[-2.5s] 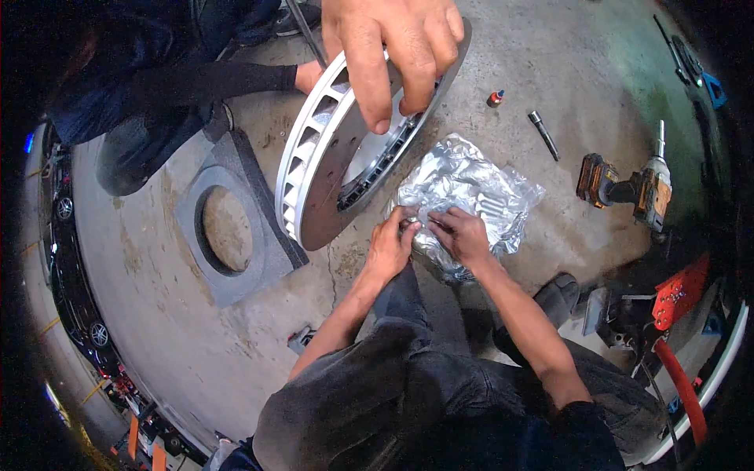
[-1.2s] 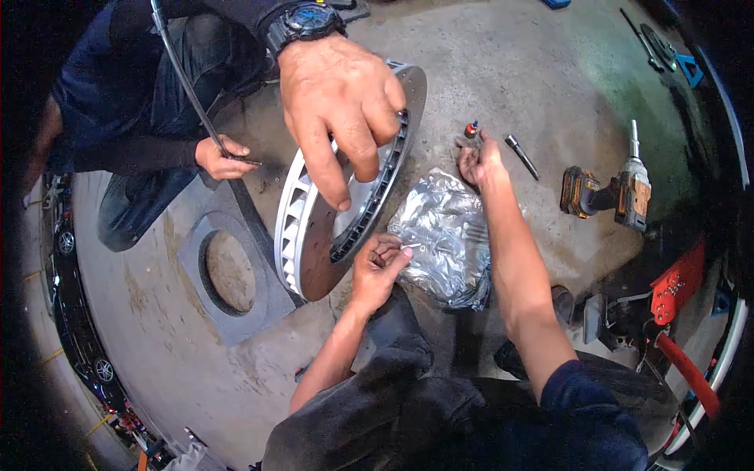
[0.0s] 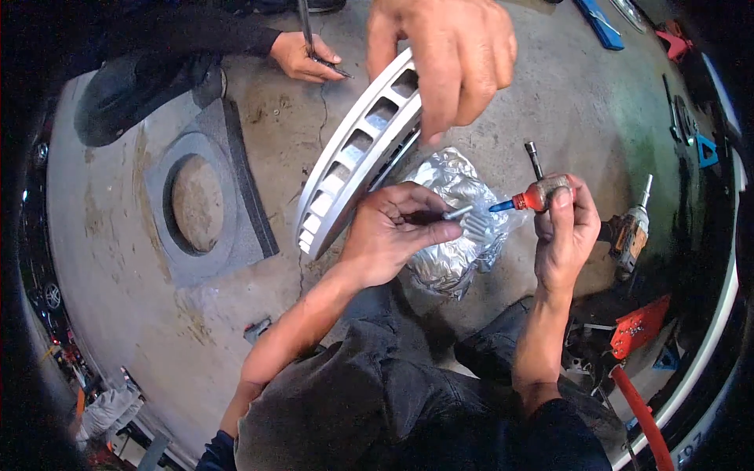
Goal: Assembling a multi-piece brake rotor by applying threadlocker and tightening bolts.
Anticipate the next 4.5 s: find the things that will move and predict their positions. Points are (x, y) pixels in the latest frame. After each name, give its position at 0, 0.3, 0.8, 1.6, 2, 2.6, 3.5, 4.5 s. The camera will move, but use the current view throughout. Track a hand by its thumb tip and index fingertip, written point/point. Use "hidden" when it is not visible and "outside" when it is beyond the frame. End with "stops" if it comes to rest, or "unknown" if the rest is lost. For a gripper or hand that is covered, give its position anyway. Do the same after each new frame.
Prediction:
red threadlocker bottle with blue nozzle: (540, 197) (546, 180) (527, 207) (529, 218) (528, 221) (537, 222) (553, 184) hidden
silver bolt: (458, 213) (482, 213) (470, 217) (469, 224) (470, 224) (472, 224) (464, 241) hidden
left hand: (455, 230)/(444, 210) (472, 234)/(460, 212) (464, 239)/(455, 215) (466, 244)/(457, 219) (466, 246)/(457, 221) (467, 246)/(458, 223) (463, 263)/(451, 236) (520, 65)/(569, 86)
right hand: (557, 191)/(548, 178) (543, 179)/(548, 169) (537, 211)/(550, 194) (542, 215)/(556, 204) (542, 220)/(556, 207) (550, 216)/(563, 207) (572, 178)/(567, 171) (484, 126)/(506, 124)

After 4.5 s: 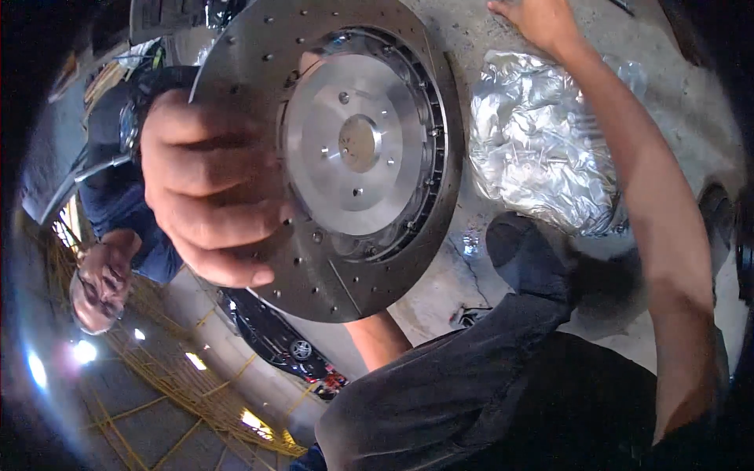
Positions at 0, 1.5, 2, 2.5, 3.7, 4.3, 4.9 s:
small metal nut: hidden (420, 213) (411, 227) (402, 233) (359, 230) (345, 231) (347, 235)
left hand: (150, 235)/(117, 240) (259, 230)/(268, 274) (252, 249)/(261, 294) (252, 241)/(262, 286) (213, 279)/(250, 279) (248, 250)/(270, 279) (290, 219)/(296, 251)
right hand: outside (413, 223)/(417, 209) (420, 234)/(424, 225) (408, 240)/(415, 230) (369, 238)/(372, 229) (360, 238)/(354, 221) (359, 243)/(353, 229)

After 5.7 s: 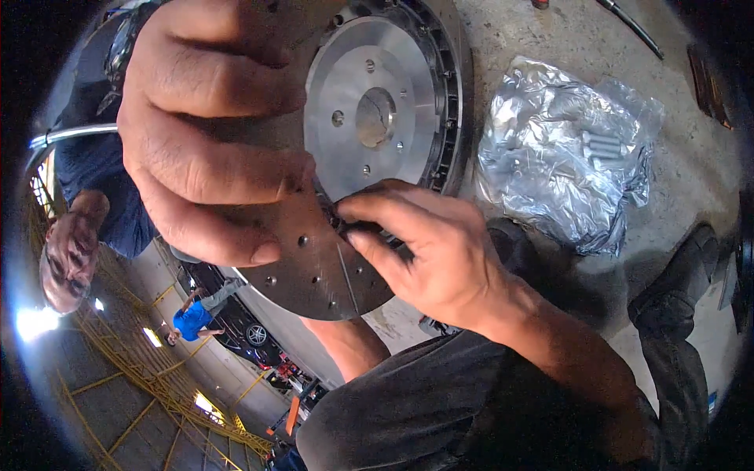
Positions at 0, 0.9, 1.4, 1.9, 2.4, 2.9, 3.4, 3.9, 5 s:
left hand: (259, 208)/(273, 250) (252, 202)/(265, 260) (248, 215)/(271, 251) (249, 224)/(274, 265) (250, 227)/(269, 270) (253, 226)/(253, 266) (212, 100)/(177, 80) (412, 148)/(430, 121) (533, 195)/(525, 172)
right hand: (359, 233)/(350, 207) (356, 252)/(341, 208) (351, 254)/(334, 213) (354, 246)/(359, 226) (352, 255)/(349, 228) (363, 246)/(358, 224) (404, 241)/(405, 223) (578, 183)/(588, 174) outside

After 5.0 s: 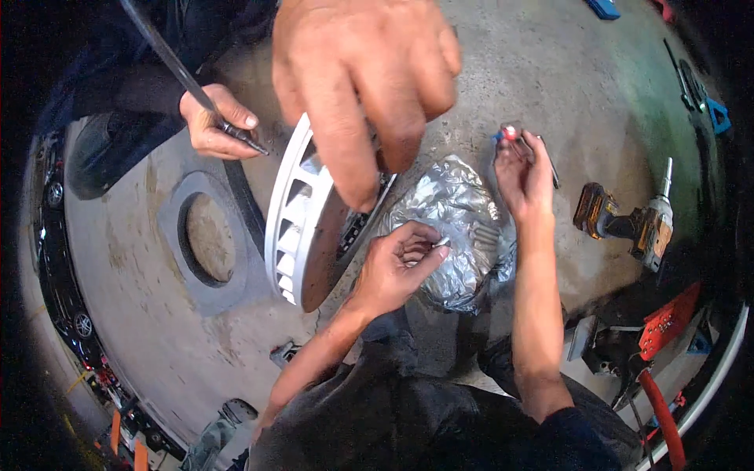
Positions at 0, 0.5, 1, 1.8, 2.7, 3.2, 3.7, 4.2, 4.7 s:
red threadlocker bottle with blue nozzle: (508, 137) (502, 234) (486, 241) (494, 253) (518, 233) (481, 252) (568, 167) (521, 226) (472, 264)
silver bolt: (441, 244) (454, 245) (460, 248) (464, 252) (461, 243) (464, 253) (446, 248) (462, 251) (461, 257)
left hand: (441, 250)/(436, 234) (453, 256)/(446, 241) (459, 258)/(453, 245) (461, 266)/(455, 249) (463, 256)/(453, 240) (464, 265)/(458, 249) (450, 263)/(441, 249) (464, 262)/(455, 246) (465, 269)/(458, 253)
right hand: (527, 133)/(516, 133) (532, 246)/(540, 212) (523, 252)/(539, 221) (534, 254)/(553, 234) (575, 208)/(561, 212) (543, 225)/(543, 225) (592, 156)/(594, 153) (568, 201)/(559, 204) (539, 235)/(545, 233)

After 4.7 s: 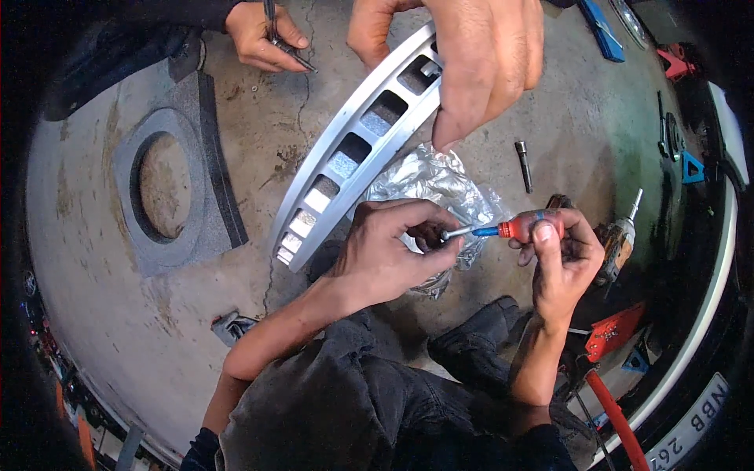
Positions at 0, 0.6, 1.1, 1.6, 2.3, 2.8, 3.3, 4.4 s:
red threadlocker bottle with blue nozzle: (528, 227) (531, 231) (530, 238) (548, 230) (508, 242) (682, 244) (545, 190) (627, 196)
silver bolt: (456, 233) (461, 237) (461, 237) (461, 236) (467, 220) (457, 220) (453, 223) (450, 223)
left hand: (459, 246)/(454, 229) (463, 250)/(457, 232) (462, 253)/(458, 234) (461, 251)/(456, 232) (474, 234)/(465, 219) (462, 233)/(453, 220) (460, 234)/(454, 222) (454, 236)/(445, 222)
right hand: (540, 222)/(540, 223) (534, 227)/(543, 228) (531, 237)/(548, 233) (559, 239)/(574, 212) (505, 261)/(537, 249) (702, 261)/(695, 230) (557, 184)/(545, 193) (644, 186)/(628, 193)

